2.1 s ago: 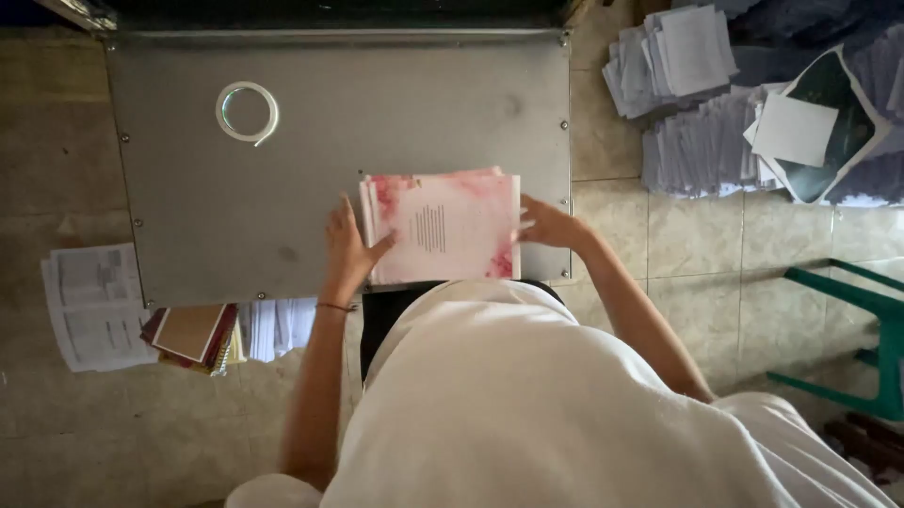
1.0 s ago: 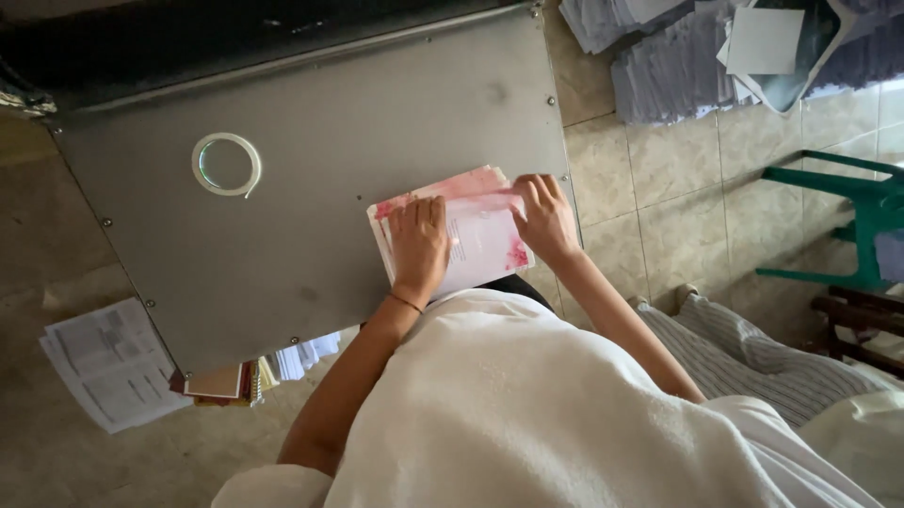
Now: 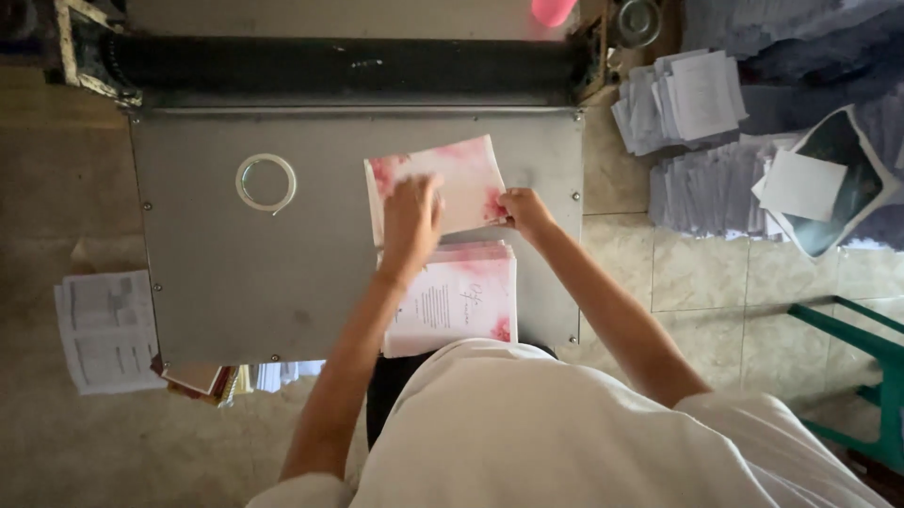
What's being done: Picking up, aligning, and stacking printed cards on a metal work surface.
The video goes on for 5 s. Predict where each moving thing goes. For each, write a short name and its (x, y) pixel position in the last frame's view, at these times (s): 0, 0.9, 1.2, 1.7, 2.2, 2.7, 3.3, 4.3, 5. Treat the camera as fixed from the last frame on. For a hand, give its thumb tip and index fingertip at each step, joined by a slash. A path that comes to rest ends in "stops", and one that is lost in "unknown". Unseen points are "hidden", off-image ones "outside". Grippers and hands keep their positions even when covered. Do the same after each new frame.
pink floral printed card: (438, 189) (412, 85) hidden hidden hidden hidden hidden hidden hidden
pink floral printed card: (448, 302) (441, 298) (428, 238) (423, 158) (413, 101) (413, 101) (413, 101) hidden hidden
pink floral printed card: hidden hidden (436, 289) (436, 289) (436, 289) (428, 217) (413, 118) hidden hidden
pink floral printed card: hidden hidden hidden hidden hidden (440, 296) (440, 296) (424, 203) (418, 107)
left hand: (441, 202)/(440, 181) (455, 281)/(450, 261) (420, 200)/(416, 194) (448, 259)/(449, 243) (450, 274)/(446, 252) (435, 186)/(432, 166) (444, 271)/(445, 251) (418, 161)/(414, 153) (437, 270)/(435, 249)
right hand: (496, 198)/(495, 200) (536, 226)/(527, 214) (504, 263)/(495, 254) (475, 179)/(472, 177) (498, 158)/(527, 126) (499, 243)/(495, 232) (468, 120)/(479, 125) (503, 227)/(498, 216) (477, 122)/(495, 117)

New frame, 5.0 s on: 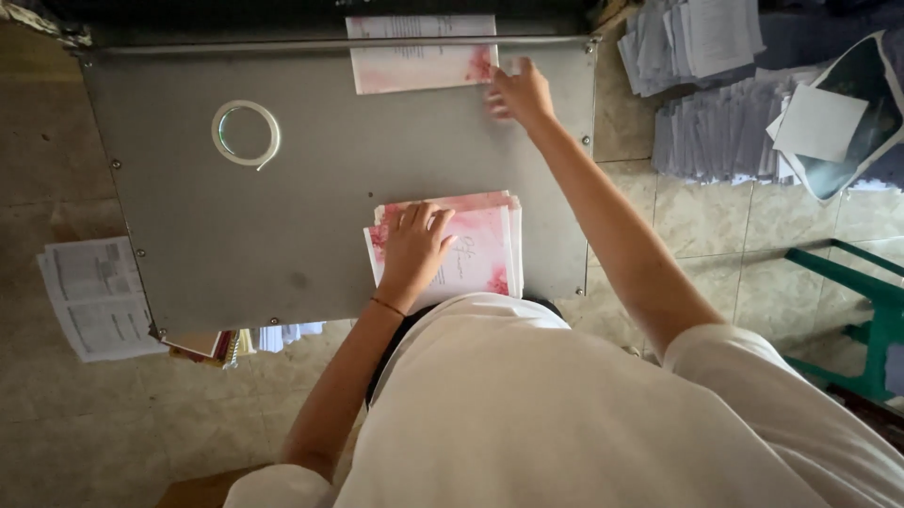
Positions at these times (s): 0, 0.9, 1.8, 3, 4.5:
pink floral printed card: (439, 260) (444, 264) (445, 257) (425, 81) hidden
pink floral printed card: hidden hidden hidden (454, 256) (447, 118)
left hand: (451, 236)/(449, 213) (454, 236)/(454, 228) (463, 237)/(467, 224) (453, 220)/(457, 204) (432, 190)/(441, 169)
right hand: (490, 67)/(508, 61) (537, 234)/(522, 220) (531, 226)/(524, 215) (482, 111)/(480, 107) (496, 150)/(480, 163)

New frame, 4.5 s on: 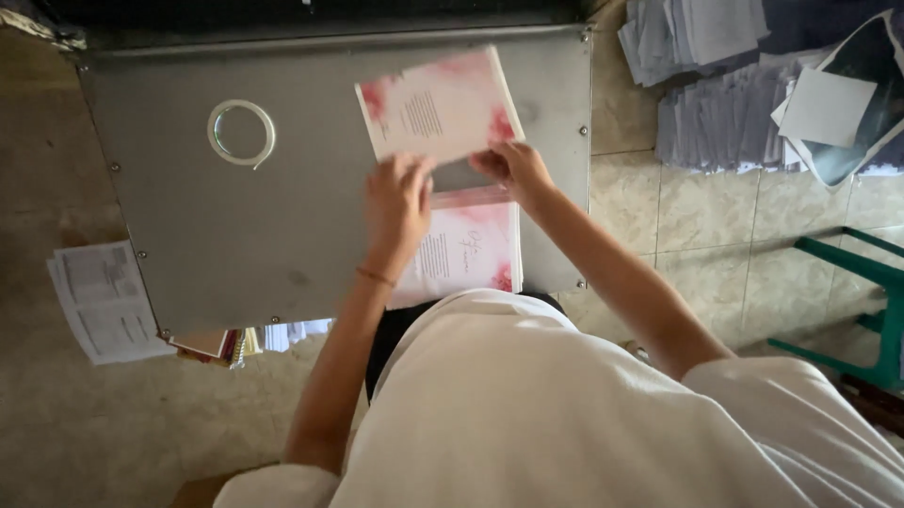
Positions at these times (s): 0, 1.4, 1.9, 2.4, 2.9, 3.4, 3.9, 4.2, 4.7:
pink floral printed card: (448, 254) (425, 135) (409, 50) (408, 19) hidden hidden hidden hidden hidden
pink floral printed card: hidden (445, 252) (445, 252) (436, 250) (436, 134) (409, 51) (408, 19) hidden hidden
pink floral printed card: hidden hidden hidden hidden (445, 249) (445, 249) (445, 249) (439, 251) (426, 147)
left hand: (425, 183)/(433, 162) (420, 132)/(394, 86) (452, 227)/(452, 205) (450, 216)/(446, 214) (428, 151)/(421, 115) (451, 230)/(451, 203) (450, 228)/(447, 211) (444, 219)/(442, 218) (418, 129)/(413, 95)
right hand: (490, 142)/(474, 156) (501, 158)/(497, 162) (477, 58)/(469, 76) (527, 155)/(513, 151) (499, 154)/(494, 152) (466, 57)/(471, 77) (522, 116)/(537, 91) (528, 163)/(526, 153) (501, 157)/(498, 155)

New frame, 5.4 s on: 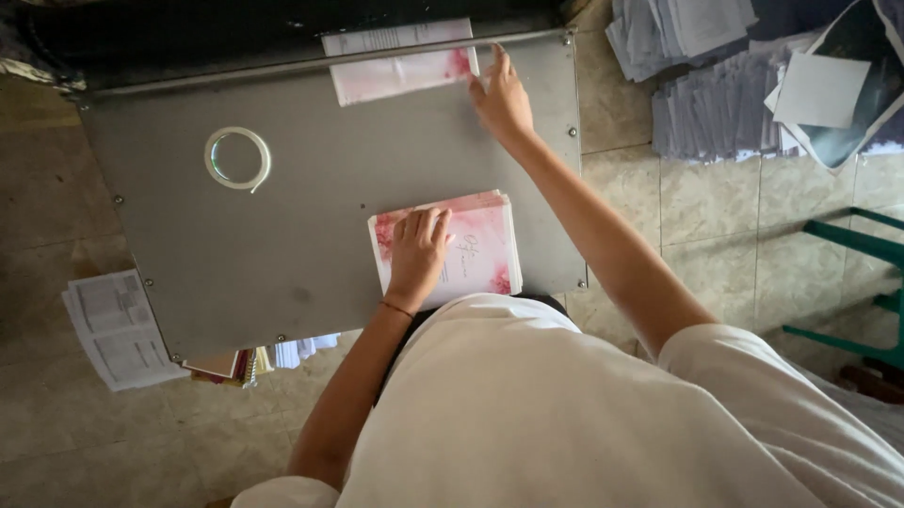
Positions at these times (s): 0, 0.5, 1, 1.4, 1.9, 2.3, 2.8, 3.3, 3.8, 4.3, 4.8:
pink floral printed card: (401, 61) outside outside outside outside outside hidden hidden hidden hidden hidden
pink floral printed card: (444, 254) (444, 254) (438, 258) (411, 177) (422, 135) (409, 70) (405, 36) hidden hidden hidden hidden
pink floral printed card: hidden hidden hidden (444, 261) (444, 261) (444, 261) (444, 261) (444, 261) (436, 266) (420, 168) (407, 78)
left hand: (449, 231)/(448, 212) (455, 236)/(441, 224) (455, 237)/(443, 234) (422, 142)/(408, 129) (449, 239)/(446, 213) (451, 246)/(441, 221) (451, 242)/(448, 215) (452, 238)/(441, 226) (453, 236)/(437, 233) (420, 139)/(408, 112) (451, 230)/(451, 211)
right hand: (473, 75)/(496, 44) (530, 146)/(541, 113) (520, 195)/(514, 185) (495, 187)/(495, 179) (480, 143)/(484, 149) (478, 62)/(490, 81) (549, 136)/(553, 126) (510, 202)/(504, 195) (525, 213)/(511, 202) (498, 185)/(497, 167) (479, 96)/(465, 89)

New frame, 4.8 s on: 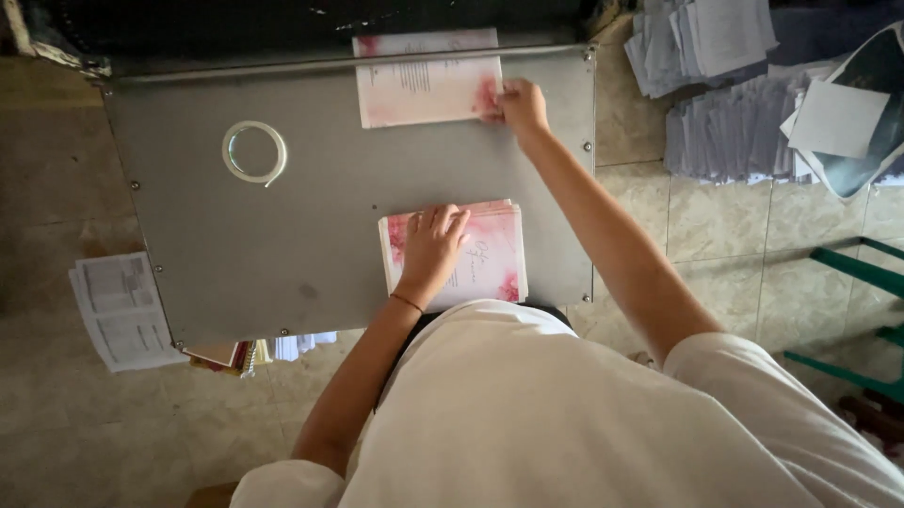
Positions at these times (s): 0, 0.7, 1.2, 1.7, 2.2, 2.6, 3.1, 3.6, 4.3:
pink floral printed card: (429, 79) outside outside outside outside outside hidden hidden hidden
pink floral printed card: (452, 261) (452, 261) (451, 259) (424, 216) (442, 124) (426, 56) outside hidden hidden
left hand: (463, 233)/(465, 214) (470, 236)/(464, 218) (480, 237)/(463, 217) (426, 172)/(417, 179) (402, 153)/(401, 141) (376, 175)/(375, 161) outside outside outside
right hand: (499, 102)/(486, 94) (545, 153)/(556, 124) (553, 181)/(560, 150) (507, 218)/(499, 198) (518, 149)/(516, 139) (511, 57)/(516, 66) outside outside outside

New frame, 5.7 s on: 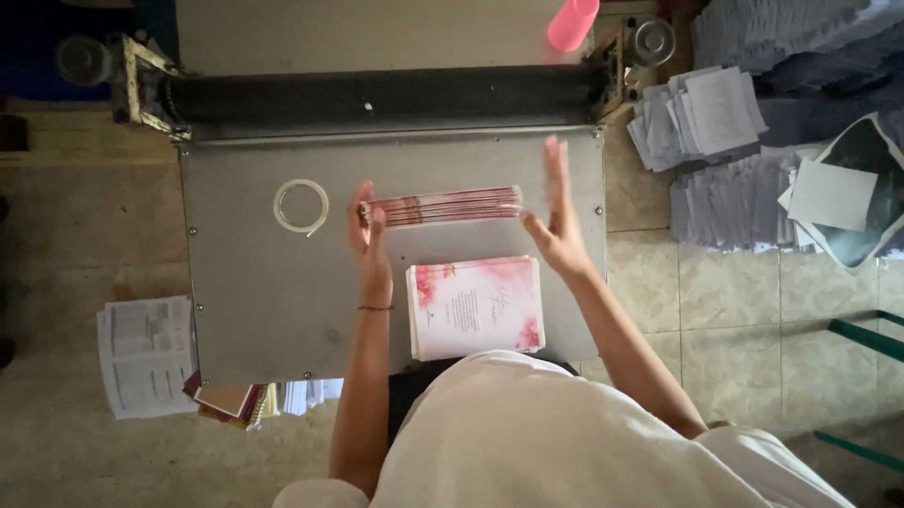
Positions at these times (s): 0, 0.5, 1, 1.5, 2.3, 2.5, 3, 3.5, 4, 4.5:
stack of pink floral cards: (442, 207) (438, 216) (453, 212) (459, 209) (443, 204) (374, 222) (248, 335) (253, 336) stops
left hand: (378, 212)/(365, 185) (359, 202)/(365, 173) (365, 198)/(376, 166) (365, 182)/(401, 182) (404, 226)/(385, 205) (327, 275)/(318, 255) (259, 368)/(259, 378) (263, 358)/(242, 358) (499, 284)/(499, 266) (501, 288)/(502, 280)
right hand: (522, 216)/(563, 144) (473, 250)/(496, 175) (579, 169)/(546, 142) (575, 192)/(536, 159) (516, 193)/(525, 167) (463, 181)/(461, 138) (531, 281)/(529, 262) (526, 279)/(533, 264) (536, 286)/(537, 278) (531, 288)/(534, 278)

